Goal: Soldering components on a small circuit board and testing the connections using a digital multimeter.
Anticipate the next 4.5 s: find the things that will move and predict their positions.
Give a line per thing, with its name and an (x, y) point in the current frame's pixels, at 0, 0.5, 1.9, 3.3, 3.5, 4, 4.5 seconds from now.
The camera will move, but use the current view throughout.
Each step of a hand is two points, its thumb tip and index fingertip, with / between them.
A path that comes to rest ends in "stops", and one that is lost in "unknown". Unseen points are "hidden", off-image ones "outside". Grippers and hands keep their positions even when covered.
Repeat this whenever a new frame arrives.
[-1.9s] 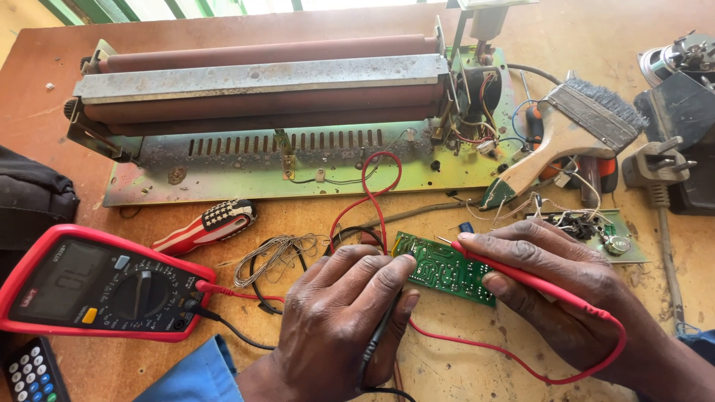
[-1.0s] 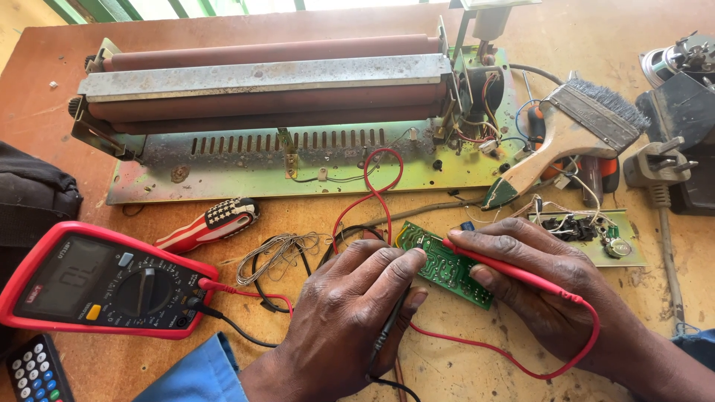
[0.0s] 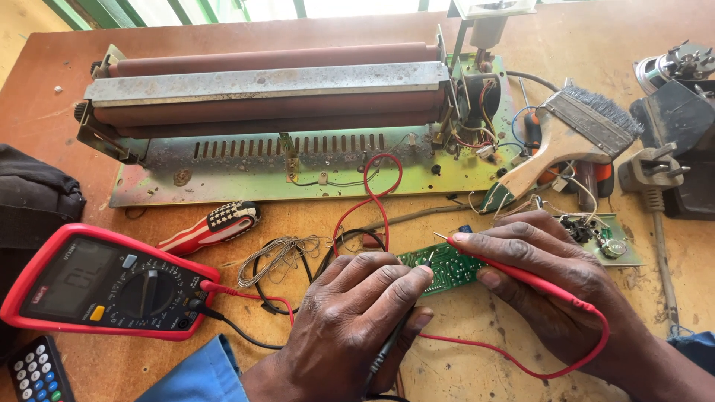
small green circuit board: (444, 268) (445, 260) (449, 263) (474, 283) (475, 285) (476, 284) (470, 300)
red multimeter probe: (523, 277) (528, 295) (556, 250) (578, 265) (579, 266) (567, 273) (576, 278)
black multimeter probe: (388, 346) (381, 361) (372, 278) (371, 290) (371, 291) (385, 299) (444, 357)
left hand: (428, 307)/(429, 276) (431, 325)/(435, 291) (402, 280)/(401, 236) (420, 313)/(397, 249) (418, 312)/(395, 250) (400, 319)/(411, 289) (447, 375)/(437, 345)
right hand: (485, 277)/(458, 237) (488, 296)/(453, 264) (501, 265)/(488, 245) (534, 317)/(509, 247) (534, 319)/(512, 246) (511, 290)/(516, 263) (506, 298)/(525, 275)

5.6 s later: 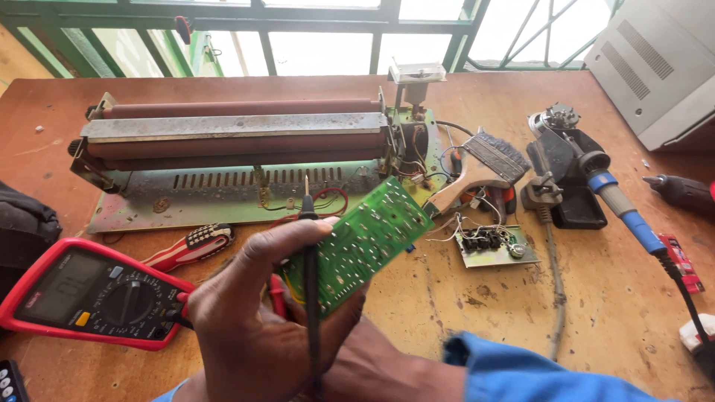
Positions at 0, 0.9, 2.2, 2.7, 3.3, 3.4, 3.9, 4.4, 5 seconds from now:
small green circuit board: (357, 246) (422, 306) (417, 301) (418, 303) (411, 305) (413, 305) (407, 306) stops
red multimeter probe: (277, 296) (334, 302) stops
black multimeter probe: (311, 274) (383, 326) (383, 319) (392, 321) (389, 324) (390, 323) (389, 320) stops
wooden-handled paintbrush: (478, 171) (478, 171) (478, 171) (478, 171) (478, 171) (453, 191) (526, 200) (483, 255) (538, 267)
left hand: (365, 274)/(319, 229) (417, 349)/(396, 300) (395, 327)/(397, 308) (398, 316)/(408, 307) (394, 315)/(400, 316) (394, 316)/(399, 317) (390, 321)/(390, 324) stops
right hand: (292, 364)/(262, 313) (432, 291)/(423, 282) (440, 277)/(418, 267) (432, 282)/(411, 267) (487, 203)/(462, 173) (475, 202)/(453, 178) (594, 213)/(553, 170) (483, 272)/(484, 257) (550, 264)/(545, 253)

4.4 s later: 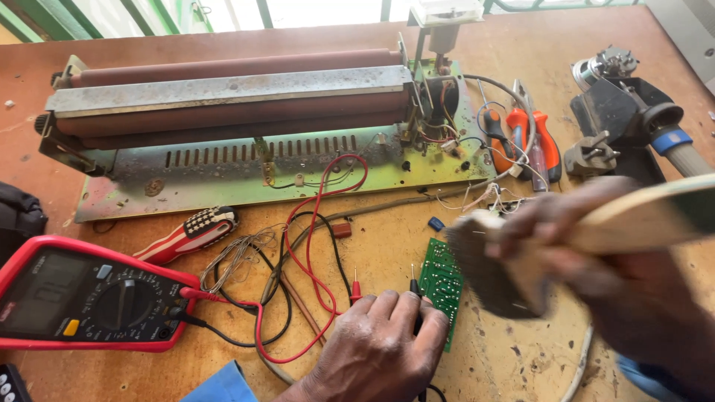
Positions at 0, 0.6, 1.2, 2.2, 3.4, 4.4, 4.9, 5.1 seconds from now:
small green circuit board: (441, 290) (441, 290) (430, 282) (468, 322) (434, 288) (398, 257) (395, 259) (399, 264)
black multimeter probe: (414, 299) (414, 299) (341, 293) (451, 357) (377, 268) (356, 269) stops
wooden-handled paintbrush: (559, 246) (621, 255) (527, 148) (532, 135) stops
coil of solder wire: (235, 260) (235, 260) (235, 260) (235, 260) (235, 260) hidden hidden (254, 282)
left hand: (424, 310)/(422, 317) (427, 308)/(424, 314) (396, 286)/(398, 296) (388, 360)/(424, 343) (385, 305)/(389, 285) (259, 241)/(280, 223) (233, 212)/(239, 194) (227, 205)/(209, 187)
right hand: (542, 259)/(543, 240) (628, 247)/(616, 232) (536, 170)/(521, 131) (510, 328)/(488, 281) (477, 268)/(456, 257) (438, 222)/(416, 224) (437, 223)/(416, 227) (440, 231)/(419, 233)

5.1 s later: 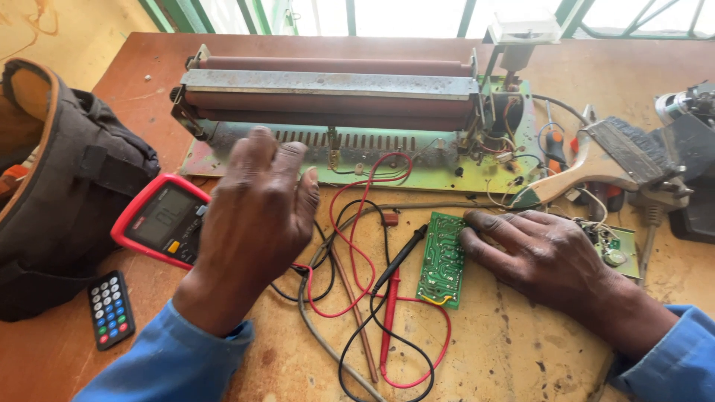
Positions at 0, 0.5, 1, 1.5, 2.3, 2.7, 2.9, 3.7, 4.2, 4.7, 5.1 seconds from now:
small green circuit board: (444, 260) (470, 281) (471, 302) (471, 302) (471, 302) (471, 302) (471, 302) (471, 302) (470, 308) (457, 302) (455, 288)
black multimeter probe: (402, 256) (402, 256) (399, 226) (375, 219) stops
coil of solder wire: (316, 248) (348, 261) (375, 273) (472, 246) (511, 218) (498, 216) (528, 236) hidden hidden hidden (451, 268)
blue and grey soldering iron: outside outside outside outside outside outside outside outside outside outside (594, 233)
left hand: (311, 177)/(300, 160) (492, 322)/(459, 301) (385, 271)/(388, 250) (464, 245)/(466, 240) (507, 239)/(504, 208) (483, 225)/(457, 236) (510, 243)/(492, 246) (632, 230)/(616, 235) (474, 299)/(445, 274) (454, 311)/(417, 324) (452, 274)/(417, 297)
right hand: (488, 238)/(467, 236) (512, 262)/(490, 253) (519, 261)/(499, 254) (507, 272)/(501, 246) (523, 228)/(518, 221) (668, 161)/(647, 187) outside/(687, 208) outside outside outside (613, 228)/(559, 204)

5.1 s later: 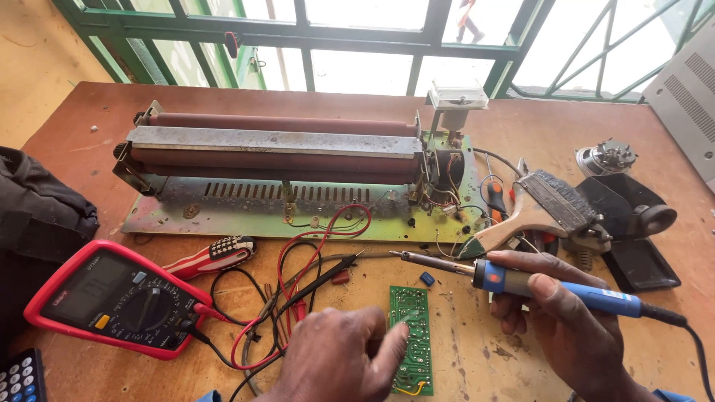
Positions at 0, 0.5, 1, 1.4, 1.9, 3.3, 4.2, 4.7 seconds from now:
coil of solder wire: (404, 319) (399, 304) (401, 298) (404, 297) (400, 295) (399, 296) (399, 299) (398, 304)
blue and grey soldering iron: (525, 284) (545, 293) (553, 309) (554, 316) (550, 315) (542, 309) stops
left hand: (405, 326)/(372, 352) (395, 312)/(384, 318) (395, 300)/(387, 307) (398, 296)/(390, 308) (395, 296)/(388, 307) (392, 298)/(382, 311) (391, 299)/(384, 311) (390, 308)/(384, 316)
right hand: (540, 280)/(495, 255) (539, 300)/(520, 273) (562, 312)/(539, 286) (567, 318)/(545, 298) (564, 321)/(540, 297) (553, 319)/(531, 292) (550, 319)/(528, 292) (556, 313)/(532, 290)

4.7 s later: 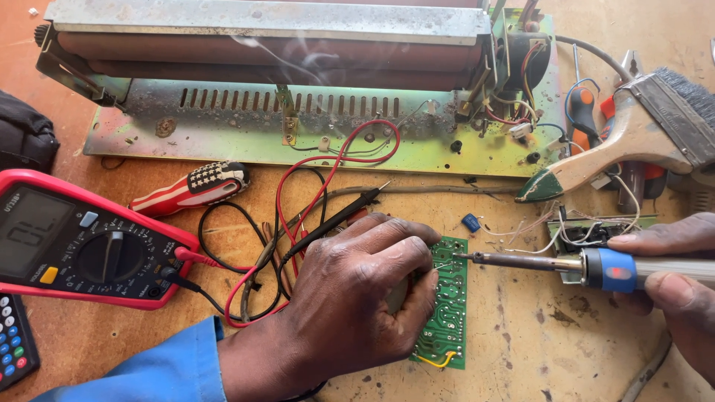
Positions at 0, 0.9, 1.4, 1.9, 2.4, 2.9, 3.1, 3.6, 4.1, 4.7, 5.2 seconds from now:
coil of solder wire: (442, 265) (444, 267) (449, 276) (454, 269) (453, 270) (436, 239) (448, 253) (459, 264) (461, 263) (460, 260) (455, 269)
blue and grey soldering iron: (639, 271) (632, 280) (637, 276) (633, 276) (637, 276) (679, 267) (657, 266) (650, 273) (639, 298) stops
left hand: (430, 269)/(421, 280) (430, 272)/(416, 287) (444, 278)/(423, 289) (443, 273)/(429, 283) (444, 273)/(427, 280) (430, 246)/(409, 252) (436, 261)/(417, 262) (448, 272)/(431, 271) (451, 268)/(436, 265) (454, 266)/(435, 262) (444, 278)/(428, 274)
right hand: (658, 279)/(618, 241) (638, 295)/(609, 254) (646, 289)/(612, 250) (641, 288)/(613, 251) (643, 288)/(614, 251) (692, 273)/(652, 235) (672, 274)/(638, 240) (663, 285)/(636, 249) (644, 309)/(629, 264) (640, 308)/(623, 261) (640, 312)/(620, 266)

